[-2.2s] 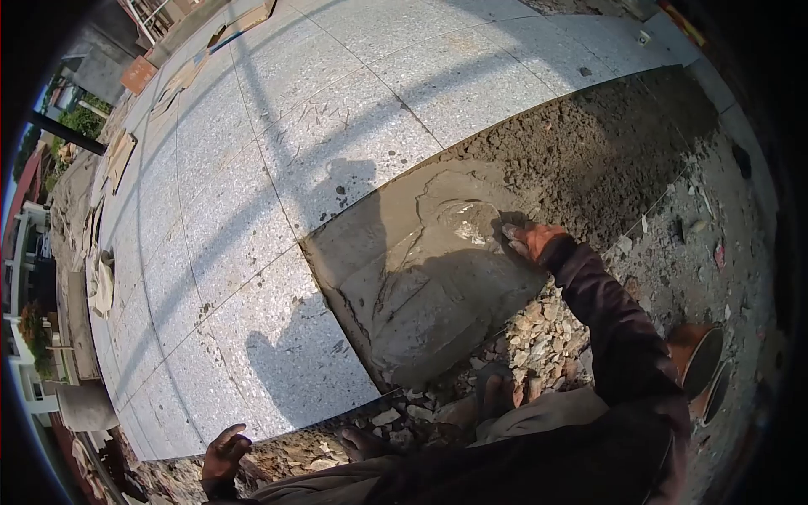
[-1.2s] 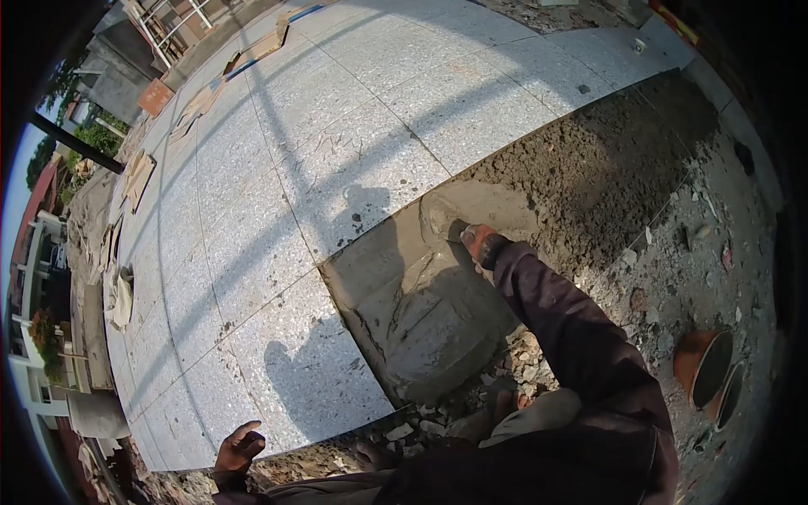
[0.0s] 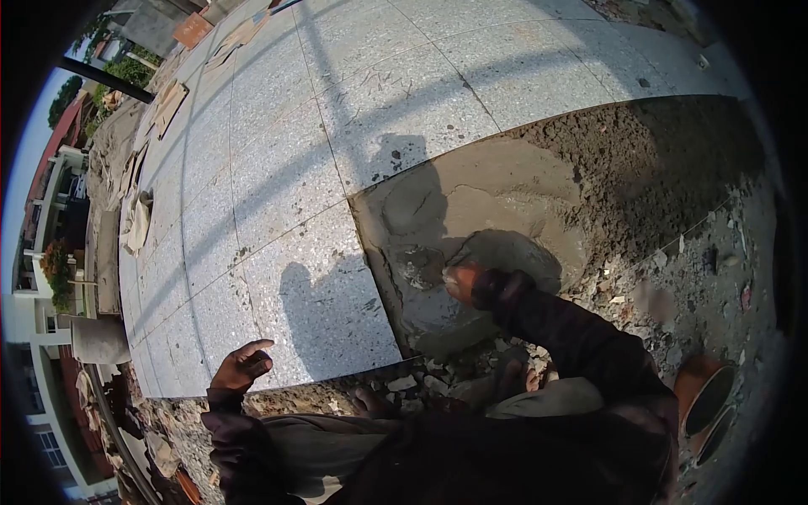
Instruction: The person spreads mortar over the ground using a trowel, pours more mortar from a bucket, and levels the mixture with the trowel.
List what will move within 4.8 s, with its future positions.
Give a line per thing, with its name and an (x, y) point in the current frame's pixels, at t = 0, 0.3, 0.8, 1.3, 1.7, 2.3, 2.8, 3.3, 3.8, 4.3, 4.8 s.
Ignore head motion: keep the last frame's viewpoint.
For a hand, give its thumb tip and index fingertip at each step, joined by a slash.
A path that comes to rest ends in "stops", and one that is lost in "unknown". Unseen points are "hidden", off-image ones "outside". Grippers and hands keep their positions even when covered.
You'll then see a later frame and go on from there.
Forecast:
mortar trowel with wooden handle: (429, 271) (477, 238) (503, 205) (444, 227) (431, 279) (397, 228) (384, 209) (403, 212) (404, 199) (397, 218) (577, 213)
left hand: (270, 364)/(269, 346) (266, 374)/(265, 356) (270, 373)/(269, 352) (266, 370)/(266, 353) (254, 377)/(252, 357) (252, 388)/(251, 365) (252, 386)/(250, 364) (255, 388)/(253, 365) (250, 397)/(247, 375) (257, 387)/(254, 363) (278, 375)/(278, 350)
right hand: (453, 284)/(451, 272) (502, 262)/(502, 247) (527, 213)/(528, 214) (462, 246)/(466, 243) (463, 284)/(452, 267) (426, 224)/(422, 209) (410, 207)/(408, 194) (420, 213)/(426, 214) (422, 190)/(424, 190) (419, 220)/(421, 210) (589, 227)/(598, 223)

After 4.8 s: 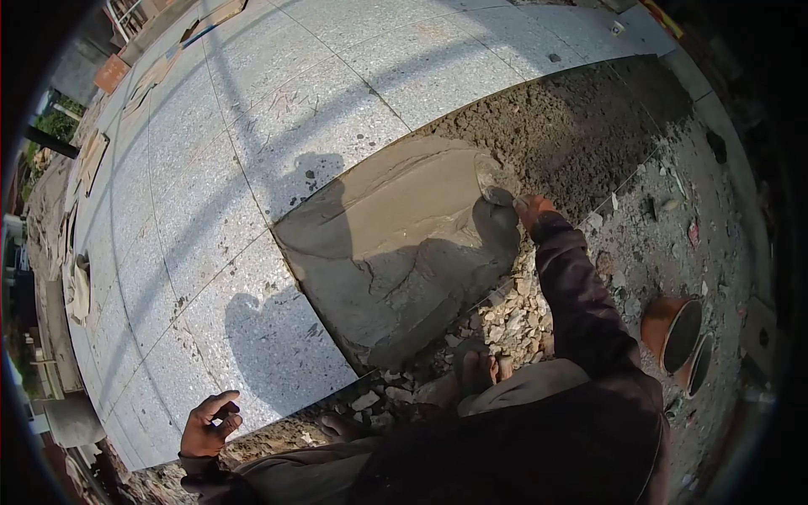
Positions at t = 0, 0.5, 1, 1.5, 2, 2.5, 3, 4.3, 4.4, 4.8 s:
mortar trowel with wooden handle: (500, 196) (533, 249) (445, 275) (319, 270) (321, 264) (308, 238) (306, 246) (318, 255) (305, 245) (297, 226)
left hand: (240, 421)/(233, 396) (245, 413)/(237, 384) (244, 409)/(239, 383) (236, 436)/(226, 411) (228, 442)/(219, 416) (228, 440)/(220, 414) (231, 434)/(225, 406) (236, 409)/(228, 383) (234, 417)/(227, 391) (230, 425)/(225, 400)
right hand: (515, 207)/(524, 200) (553, 266)/(559, 254) (468, 291)/(464, 276) (340, 256)/(337, 273) (350, 259)/(351, 250) (335, 240)/(338, 223) (328, 247)/(333, 233) (357, 263)/(352, 241) (333, 246)/(326, 225) (312, 212)/(309, 199)

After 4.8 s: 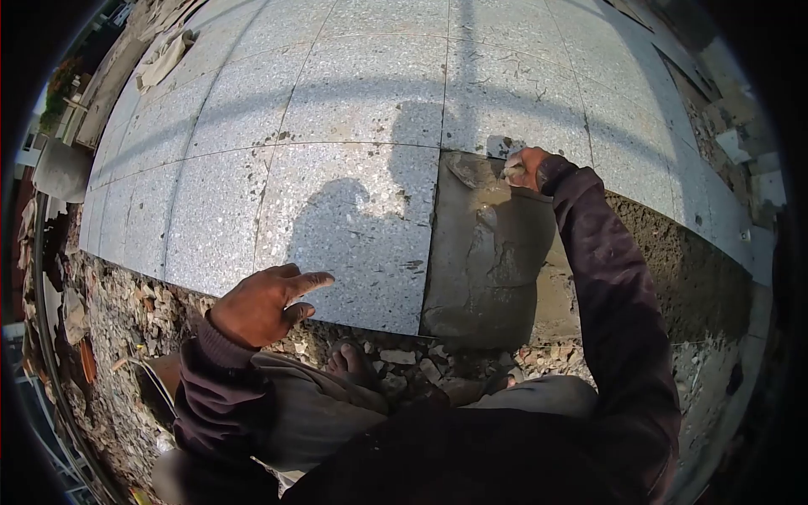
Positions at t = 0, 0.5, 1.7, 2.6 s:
mortar trowel with wooden handle: (482, 174) (601, 197) (626, 281) (568, 317)
left hand: (309, 311)/(329, 280) (324, 317)/(359, 283) (355, 310)/(378, 283) (338, 322)/(357, 293)
right hand: (510, 178)/(510, 164) (623, 197)/(632, 199) (633, 300)/(637, 296) (583, 346)/(585, 329)

